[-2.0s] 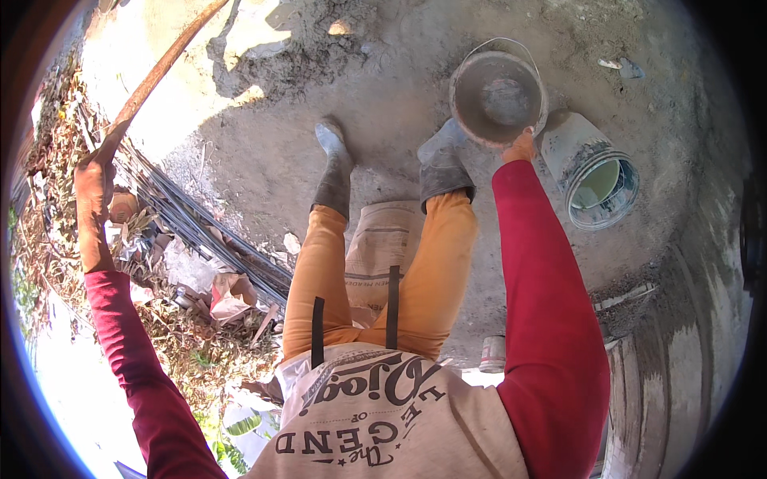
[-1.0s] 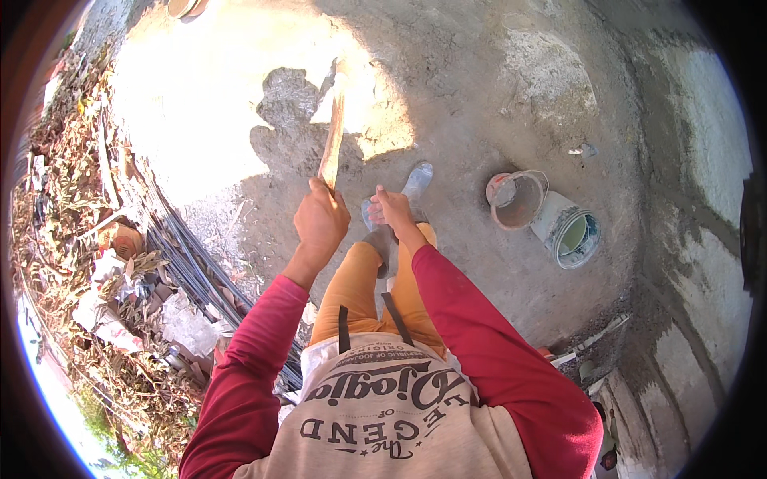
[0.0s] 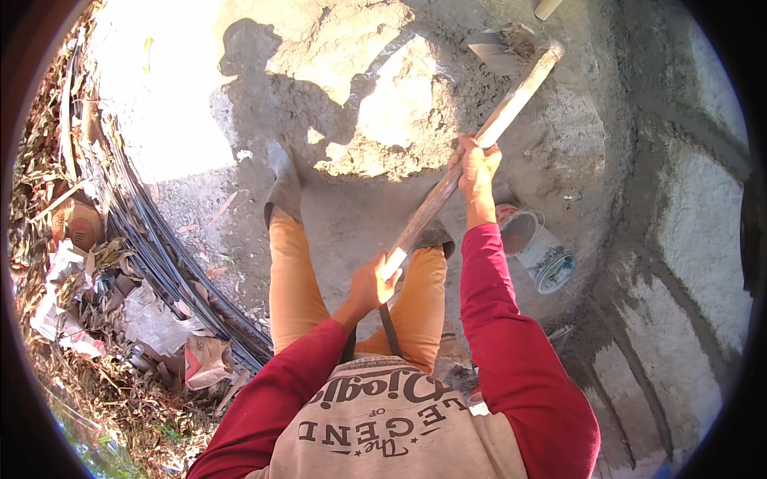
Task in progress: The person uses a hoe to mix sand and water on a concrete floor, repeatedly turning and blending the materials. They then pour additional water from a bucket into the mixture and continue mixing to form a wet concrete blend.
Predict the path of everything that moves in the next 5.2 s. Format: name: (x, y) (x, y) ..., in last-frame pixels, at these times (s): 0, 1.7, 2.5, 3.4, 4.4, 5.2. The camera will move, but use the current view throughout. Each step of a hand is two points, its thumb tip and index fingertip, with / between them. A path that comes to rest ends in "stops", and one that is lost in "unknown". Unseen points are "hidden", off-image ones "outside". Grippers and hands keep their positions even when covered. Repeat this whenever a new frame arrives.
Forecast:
wooden-handled hoe: (479, 144) (477, 130) (455, 150) (417, 111) (475, 99) (504, 131)
left hand: (397, 271)/(387, 263) (371, 279)/(364, 270) (367, 295)/(360, 287) (373, 278)/(365, 273) (427, 227)/(425, 216) (392, 245)/(390, 233)
right hand: (464, 132)/(469, 137) (446, 130)/(453, 135) (420, 164)/(429, 164) (384, 126)/(389, 130) (469, 67)/(474, 70) (485, 123)/(489, 127)

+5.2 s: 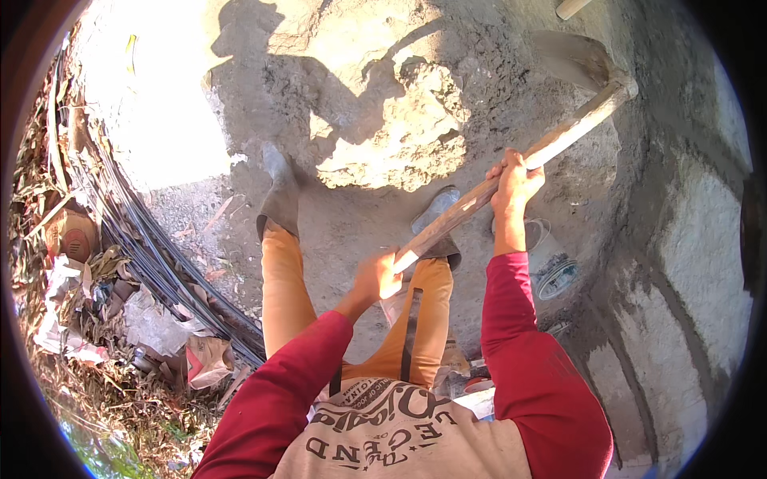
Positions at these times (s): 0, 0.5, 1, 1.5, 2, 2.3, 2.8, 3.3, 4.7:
wooden-handled hoe: (527, 162) (430, 163) (443, 91) (482, 149) (436, 144) (499, 143) (403, 146) (509, 152) (477, 199)
left hand: (397, 271)/(396, 258) (361, 310)/(359, 301) (413, 217)/(407, 210) (372, 295)/(369, 289) (446, 287)/(439, 276) (427, 291)/(420, 278) (419, 269)/(410, 266) (416, 308)/(410, 294) (364, 303)/(362, 293)
right hand: (508, 150)/(512, 156) (408, 177)/(415, 178) (440, 65)/(442, 72) (430, 176)/(433, 187) (420, 126)/(425, 125) (485, 142)/(491, 141) (391, 125)/(399, 121) (486, 146)/(491, 153) (471, 174)/(474, 181)

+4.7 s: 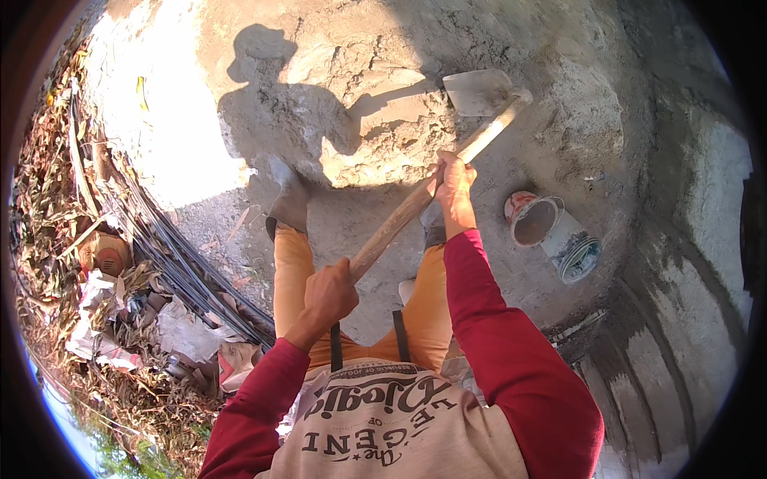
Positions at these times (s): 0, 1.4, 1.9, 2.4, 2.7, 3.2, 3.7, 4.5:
wooden-handled hoe: (446, 171) (375, 242) (395, 168) (433, 148) (390, 170) (538, 252) (557, 268) (507, 242)
left hand: (347, 283)/(345, 275) (226, 310)/(223, 297) (318, 285)/(315, 278) (357, 241)/(354, 228) (375, 272)/(365, 245) (586, 361)/(603, 344) (541, 302)/(542, 285) (378, 261)/(384, 255)
right hand: (443, 151)/(447, 157) (335, 235)/(339, 240) (392, 148)/(397, 151) (447, 119)/(450, 122) (396, 128)/(401, 133) (502, 196)/(501, 200) (553, 247)/(552, 248) (516, 224)/(515, 226)

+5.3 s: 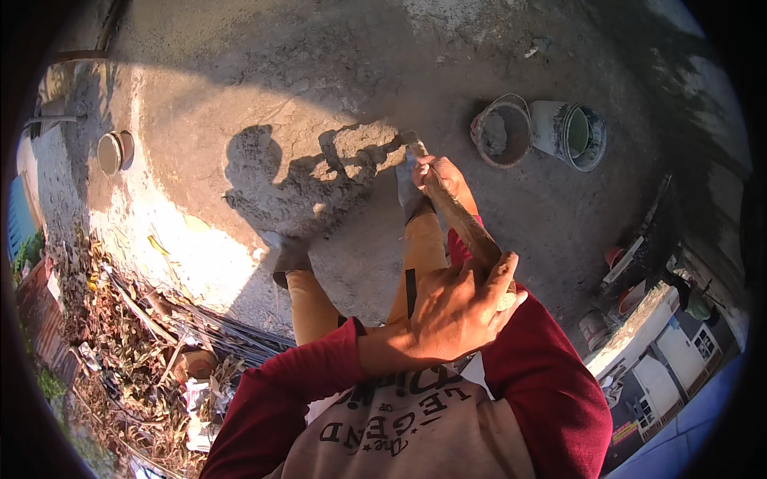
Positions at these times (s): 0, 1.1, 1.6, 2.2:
wooden-handled hoe: (437, 192) (477, 185) (258, 191) (368, 182)
left hand: (515, 297)/(516, 251) (336, 247)/(336, 240) (250, 278)/(237, 262) (437, 278)/(416, 233)
right hand: (420, 159)/(421, 160) (474, 162)/(472, 168) (268, 163)/(272, 163) (357, 146)/(360, 148)

